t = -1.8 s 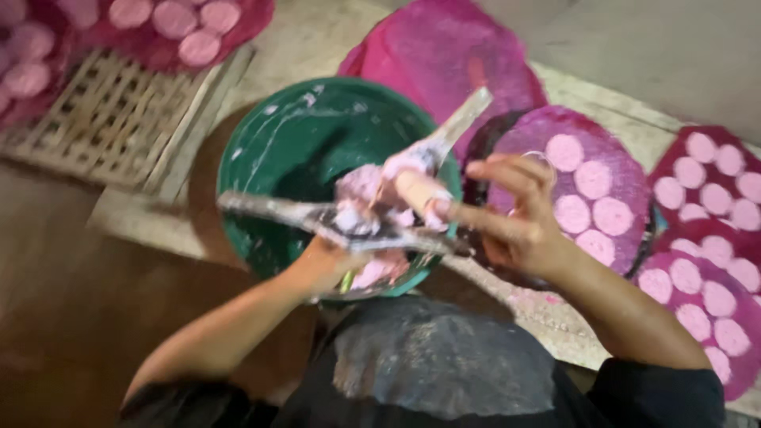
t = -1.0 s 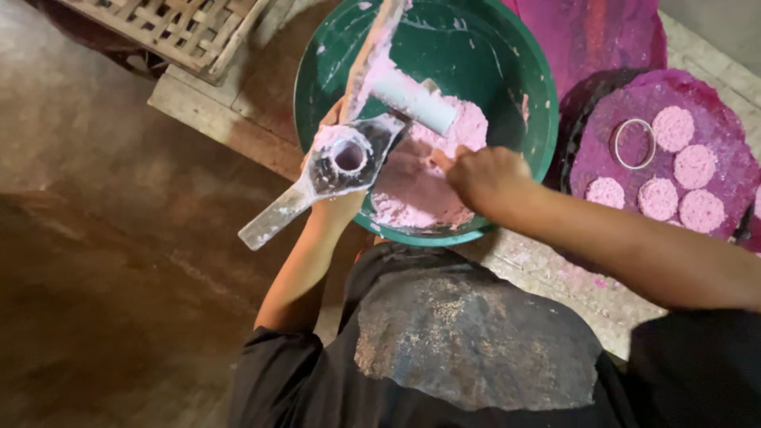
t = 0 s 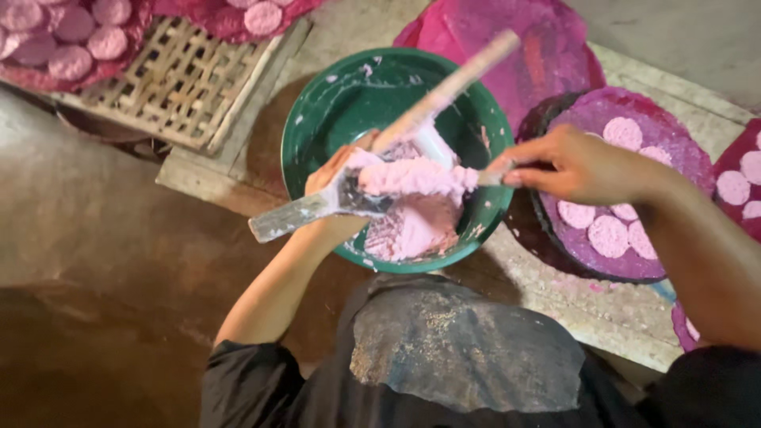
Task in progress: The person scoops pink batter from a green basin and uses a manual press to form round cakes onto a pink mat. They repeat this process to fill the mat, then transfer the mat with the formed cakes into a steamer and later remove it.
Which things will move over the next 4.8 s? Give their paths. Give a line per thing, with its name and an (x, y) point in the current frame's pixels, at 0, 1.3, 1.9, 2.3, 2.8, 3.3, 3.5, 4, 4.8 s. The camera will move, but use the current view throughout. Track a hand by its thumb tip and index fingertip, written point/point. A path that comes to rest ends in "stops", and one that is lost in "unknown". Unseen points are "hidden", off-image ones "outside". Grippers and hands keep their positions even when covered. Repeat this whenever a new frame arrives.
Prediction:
wooden hand press with brass nozzle: (369, 172) (383, 153) (333, 112) (344, 104) (437, 147) (447, 272) (462, 259) (584, 236) (615, 247)
wooden batter spatula: (458, 178) (414, 179) (389, 177) (397, 160) (386, 222) stops
white ring mold: (590, 153) (590, 153) (590, 153) (590, 153) (590, 153) (590, 153) (590, 153) (590, 153) (498, 188)
black round basket tray with pink mat: (618, 184) (618, 184) (618, 184) (618, 184) (618, 184) (618, 184) (618, 184) (535, 177) (591, 184)
left hand: (383, 190)/(366, 130) (389, 182)/(382, 128) (353, 122)/(326, 94) (356, 121)/(325, 82) (410, 210)/(421, 219) (430, 286)/(446, 249) (460, 297)/(476, 261) (448, 113)/(424, 84) (458, 224)/(436, 155)
right hand: (504, 184)/(480, 178) (430, 185)/(441, 182) (425, 203)/(409, 173) (424, 182)/(411, 154) (517, 156)/(503, 81) (499, 311)/(505, 283) (507, 292)/(526, 248) (562, 318)/(547, 282) (584, 325)/(561, 277)

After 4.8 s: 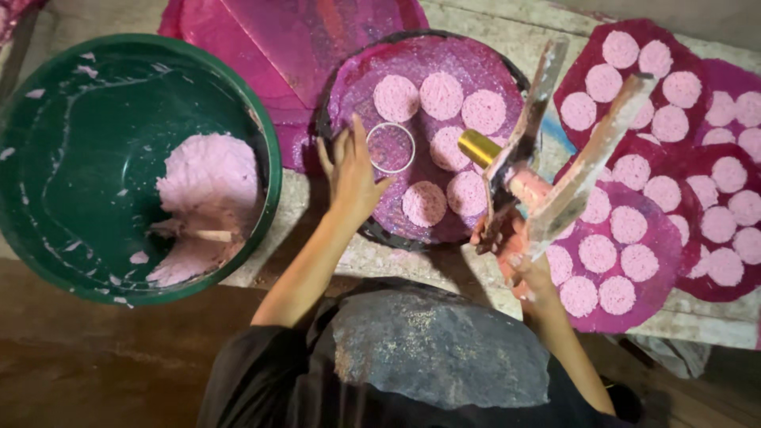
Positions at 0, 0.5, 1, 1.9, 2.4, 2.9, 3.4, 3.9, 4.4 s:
wooden hand press with brass nozzle: (535, 178) (524, 185) (478, 174) (449, 152) (428, 132) (444, 123) (437, 125) (572, 178) (598, 201)
white ring mold: (390, 147) (405, 159) (409, 163) (409, 163) (409, 163) (409, 163) (409, 163) (406, 152) (361, 173)
left hand: (393, 182)/(350, 116) (416, 185)/(379, 123) (387, 102)/(423, 62) (359, 84)/(370, 82) (332, 57)/(354, 56) (356, 53)/(382, 48) (342, 35)/(389, 32) (419, 179)/(382, 118) (375, 204)/(334, 143)
right hand: (511, 261)/(493, 217) (523, 259)/(487, 227) (550, 197)/(503, 224) (498, 165)/(493, 210) (476, 160)/(474, 191) (494, 149)/(500, 194) (490, 177)/(461, 174) (565, 244)/(538, 188) (609, 264)/(567, 209)

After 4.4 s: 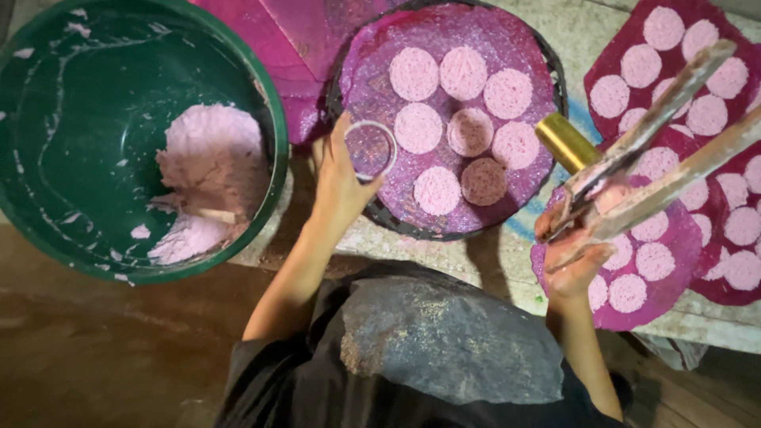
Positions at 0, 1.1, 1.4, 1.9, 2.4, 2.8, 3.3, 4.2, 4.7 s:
wooden hand press with brass nozzle: (612, 190) (460, 103) (485, 98) (513, 98) (459, 135) (430, 142) (429, 122) (438, 111) (447, 88)
white ring mold: (369, 150) (413, 169) (413, 169) (413, 169) (413, 169) (413, 169) (413, 169) (413, 169) (406, 149)
black round basket tray with pink mat: (447, 119) (447, 119) (464, 114) (473, 115) (460, 115) stops
left hand: (382, 180)/(342, 116) (308, 72)/(358, 29) (371, 81)/(365, 51) (381, 166)/(355, 141) (320, 74)/(368, 78) (309, 90)/(347, 99) (316, 57)/(351, 75) (324, 47)/(360, 64) (393, 118)/(389, 87)
right hand: (616, 256)/(578, 196) (525, 121)/(499, 159) (556, 118)/(519, 158) (579, 128)/(523, 149) (509, 140)/(510, 188) (476, 149)/(497, 193) (473, 135)/(484, 151) (479, 122)/(488, 143) (490, 115)/(486, 140)

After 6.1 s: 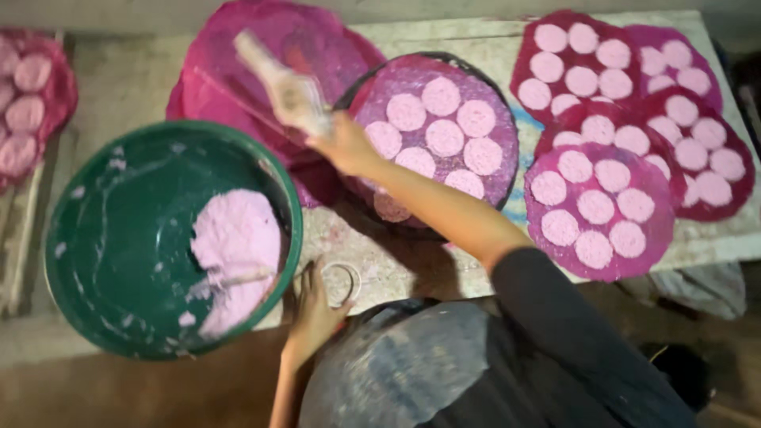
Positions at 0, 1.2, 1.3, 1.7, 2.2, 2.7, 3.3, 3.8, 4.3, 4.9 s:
white ring mold: (339, 284) (242, 215) hidden hidden hidden hidden hidden hidden hidden hidden
left hand: (353, 301)/(319, 252) (464, 273)/(472, 241) (478, 279)/(491, 248) (490, 252)/(499, 227) (452, 221)/(446, 198) (459, 222)/(447, 202) (485, 200)/(472, 181) (454, 197)/(440, 179) (434, 200)/(416, 184) (430, 211)/(413, 195)
right hand: (296, 139)/(304, 120) (550, 329)/(556, 322) (554, 335)/(560, 327) (545, 268)/(543, 260) (758, 102)/outside outside outside outside outside outside

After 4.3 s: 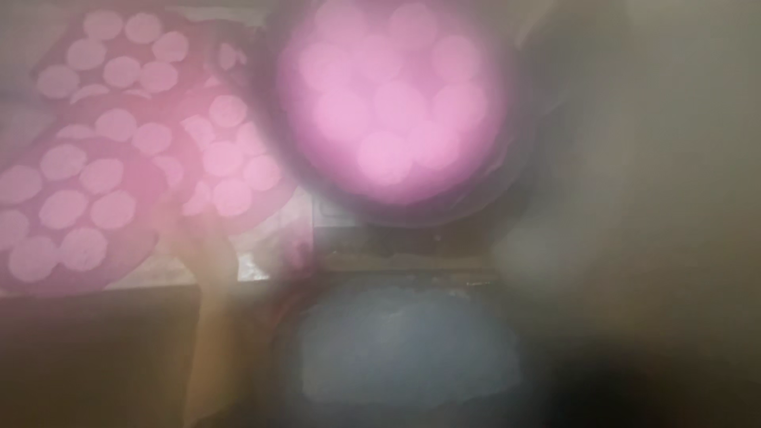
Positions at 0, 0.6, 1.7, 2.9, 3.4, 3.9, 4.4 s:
left hand: (207, 207)/(177, 188) (215, 219)/(187, 200) (248, 81)/(279, 85) (231, 64)/(246, 63) (229, 58)/(244, 60) (231, 59)/(241, 66) (220, 21)/(226, 29)
right hand: (668, 99)/(661, 118) (637, 134)/(631, 146) (657, 313)/(652, 314) (522, 294)/(529, 281) (522, 240)/(532, 242) (527, 231)/(517, 223) (535, 232)/(512, 221)

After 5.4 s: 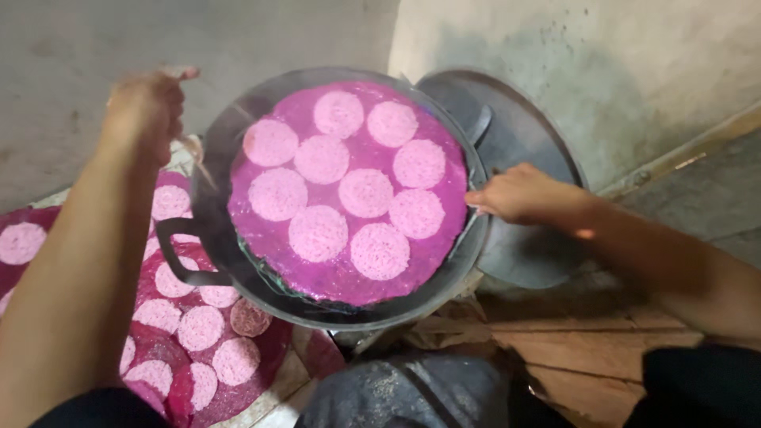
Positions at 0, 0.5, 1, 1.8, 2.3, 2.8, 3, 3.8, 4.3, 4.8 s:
string-handled steamer tray with pink mat of cakes: (347, 193) (338, 165) (343, 171) (336, 201) (285, 213) (310, 205) (290, 209) (371, 225) (427, 225) (427, 225)
right hand: (480, 213)/(475, 205) (490, 180)/(483, 166) (497, 154)/(494, 140) (464, 212)/(447, 201) (406, 218)/(398, 212) (420, 219)/(422, 209) (400, 198)/(400, 189) (488, 234)/(488, 224) (539, 413)/(574, 403) (646, 411)/(630, 354)

